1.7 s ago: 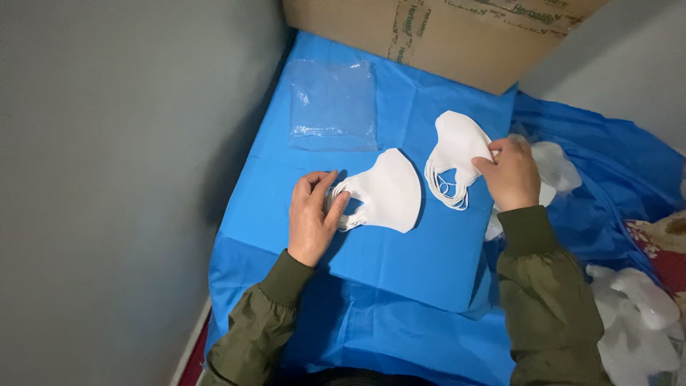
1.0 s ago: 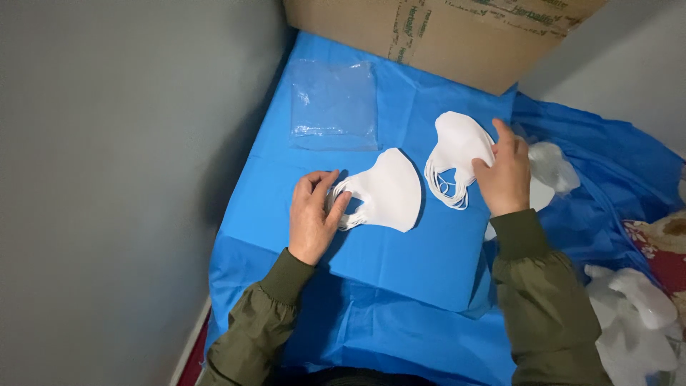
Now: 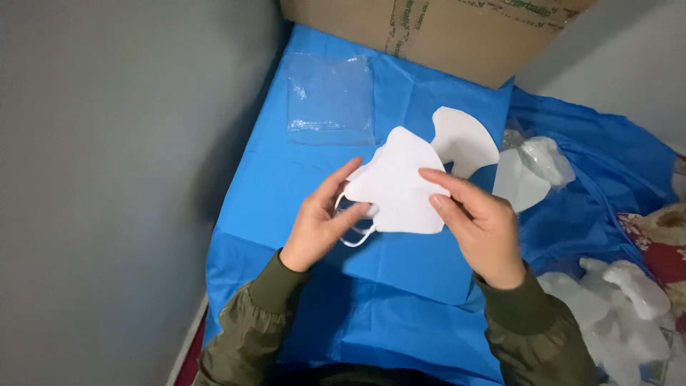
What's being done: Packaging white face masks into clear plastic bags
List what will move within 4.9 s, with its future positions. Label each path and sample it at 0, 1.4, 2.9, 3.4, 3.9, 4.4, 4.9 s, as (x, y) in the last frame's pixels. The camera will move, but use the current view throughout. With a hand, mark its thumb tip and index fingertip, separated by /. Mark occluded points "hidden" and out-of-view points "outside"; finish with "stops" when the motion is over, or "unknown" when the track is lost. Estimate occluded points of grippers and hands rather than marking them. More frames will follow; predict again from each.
white face mask: (403, 184) (386, 186) (386, 186) (386, 186) (386, 186) hidden hidden
white face mask: (465, 139) (465, 139) (458, 137) (458, 138) (462, 138) (415, 171) (392, 181)
left hand: (370, 210)/(353, 156) (342, 192)/(338, 172) (343, 190)/(339, 173) (342, 190)/(338, 172) (343, 190)/(339, 172) (360, 201)/(333, 145) (339, 182)/(337, 156)
right hand: (435, 191)/(422, 165) (444, 173)/(446, 155) (467, 156)/(475, 156) (466, 156)/(487, 128) (467, 157)/(491, 115) (447, 180)/(428, 159) (421, 195)/(419, 170)

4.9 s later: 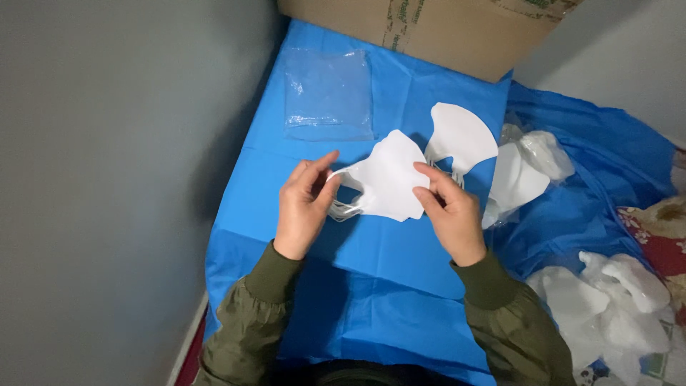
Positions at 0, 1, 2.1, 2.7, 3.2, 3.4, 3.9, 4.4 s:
white face mask: (462, 136) (462, 136) (456, 134) (459, 131) (456, 135) (444, 143) (394, 172) (384, 180)
left hand: (336, 178)/(334, 153) (342, 189)/(337, 168) (341, 185)/(332, 166) (341, 184)/(332, 166) (341, 184)/(333, 165) (350, 188)/(338, 156) (338, 180)/(339, 156) (337, 185)/(336, 162)
right hand: (419, 190)/(417, 166) (431, 176)/(431, 161) (471, 147)/(476, 146) (471, 147)/(489, 129) (479, 136)/(485, 133) (477, 145)/(478, 139) (427, 183)/(435, 152) (410, 188)/(407, 165)

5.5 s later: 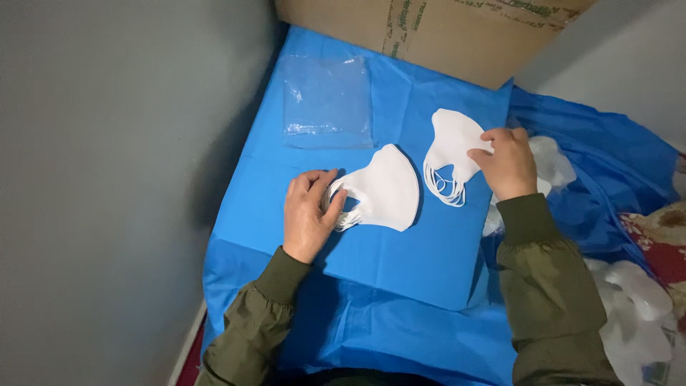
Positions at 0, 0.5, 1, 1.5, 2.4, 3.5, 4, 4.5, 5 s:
white face mask: (458, 140) (457, 140) (441, 166) (400, 182) (384, 188) (387, 187) (387, 187) hidden hidden
white face mask: hidden hidden hidden (464, 144) (464, 144) (457, 140) (470, 156) (408, 183) (386, 186)
left hand: (343, 193)/(336, 175) (343, 192)/(335, 174) (349, 195)/(340, 170) (353, 195)/(349, 164) (337, 199)/(337, 177) (338, 194)/(334, 174) (339, 193)/(333, 171) (364, 202)/(359, 167) (337, 189)/(339, 168)
right hand: (471, 152)/(484, 141) (471, 152)/(477, 153) (460, 182)/(463, 178) (416, 196)/(414, 185) (409, 196)/(407, 179) (480, 153)/(486, 149) (497, 177)/(482, 140) (441, 197)/(434, 176) (413, 194)/(409, 174)

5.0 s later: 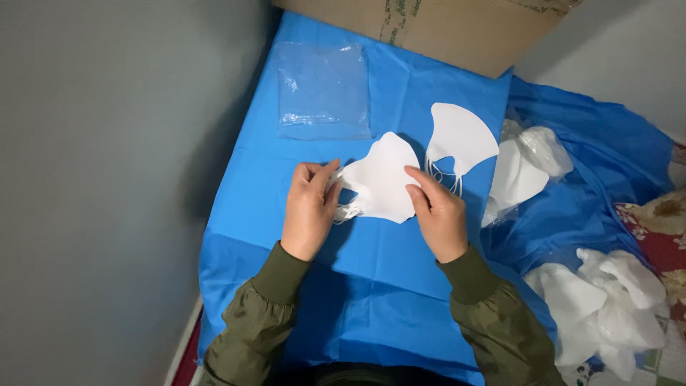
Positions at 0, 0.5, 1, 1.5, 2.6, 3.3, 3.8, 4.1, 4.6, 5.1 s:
white face mask: (462, 136) (462, 136) (458, 134) (457, 134) (455, 150) (389, 177) stops
white face mask: hidden hidden hidden hidden hidden (461, 134) (461, 134) (461, 134) (458, 135) (464, 150)
left hand: (334, 182)/(335, 160) (340, 187)/(333, 166) (342, 186)/(331, 164) (341, 187)/(333, 165) (346, 195)/(330, 153) (333, 188)/(334, 163) (341, 186)/(338, 164) stops
right hand: (411, 186)/(407, 166) (425, 182)/(422, 165) (467, 143)/(485, 125) (467, 145)/(485, 132) (491, 165)/(493, 152) (420, 185)/(422, 158) (411, 187)/(409, 166) (464, 146)/(472, 125) (466, 143)/(483, 117) (487, 142)/(486, 140)

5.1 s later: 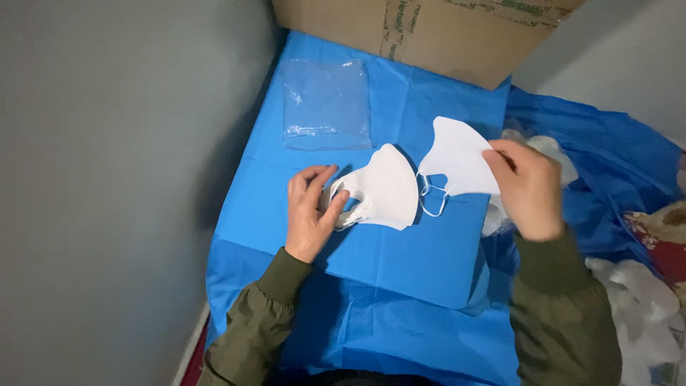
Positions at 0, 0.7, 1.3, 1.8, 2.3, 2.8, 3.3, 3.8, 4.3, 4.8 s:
white face mask: (461, 159) (389, 186) hidden hidden hidden hidden hidden hidden hidden hidden
stack of white face masks: (384, 190) (384, 190) (387, 189) (386, 191) (391, 193) (379, 205) (381, 203) (382, 215) (374, 224) (370, 222)
left hand: (346, 194)/(335, 168) (334, 194)/(334, 170) (379, 174)/(354, 161) (394, 182)/(367, 169) (386, 210)/(374, 163) (389, 231)/(369, 195) (390, 224)/(373, 192) (386, 219)/(373, 205) (355, 224)/(344, 208) (310, 156)/(306, 145)
right hand: (486, 151)/(485, 150) (418, 192)/(424, 164) (403, 201)/(424, 170) (403, 204)/(423, 172) (398, 216)/(430, 164) (390, 221)/(409, 175) (393, 222)/(412, 177) (393, 227)/(409, 184) (391, 230)/(415, 180) (390, 229)/(408, 179)

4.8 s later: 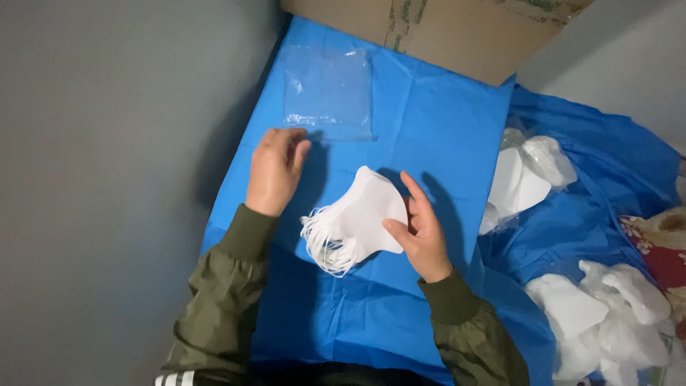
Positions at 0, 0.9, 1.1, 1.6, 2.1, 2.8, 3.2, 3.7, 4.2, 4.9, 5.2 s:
stack of white face masks: (367, 214) (368, 212) (367, 211) (364, 215) (359, 208) (352, 203) (357, 202) (358, 199) (353, 197) (350, 193) (354, 186)
clear plastic bag: (328, 93) (328, 93) (329, 92) (343, 127) (347, 136) (351, 140) (351, 143) (349, 140) (343, 143) stops
left hand: (309, 145)/(305, 134) (323, 194)/(310, 168) (302, 130)/(310, 95) (325, 165)/(332, 153) (332, 166)/(333, 160) (332, 176)/(340, 159) (336, 191)/(297, 156) (350, 198)/(340, 180) (345, 195)/(339, 178) (326, 189)/(337, 186) (331, 195)/(339, 187)
right hand: (387, 222)/(407, 173) (388, 218)/(408, 174) (387, 217)/(406, 175) (384, 222)/(394, 184) (379, 209)/(378, 173) (376, 201)/(366, 182) (380, 200)/(376, 183) (378, 196)/(376, 180) (375, 230)/(359, 180) (389, 196)/(350, 176) (391, 190)/(353, 169)

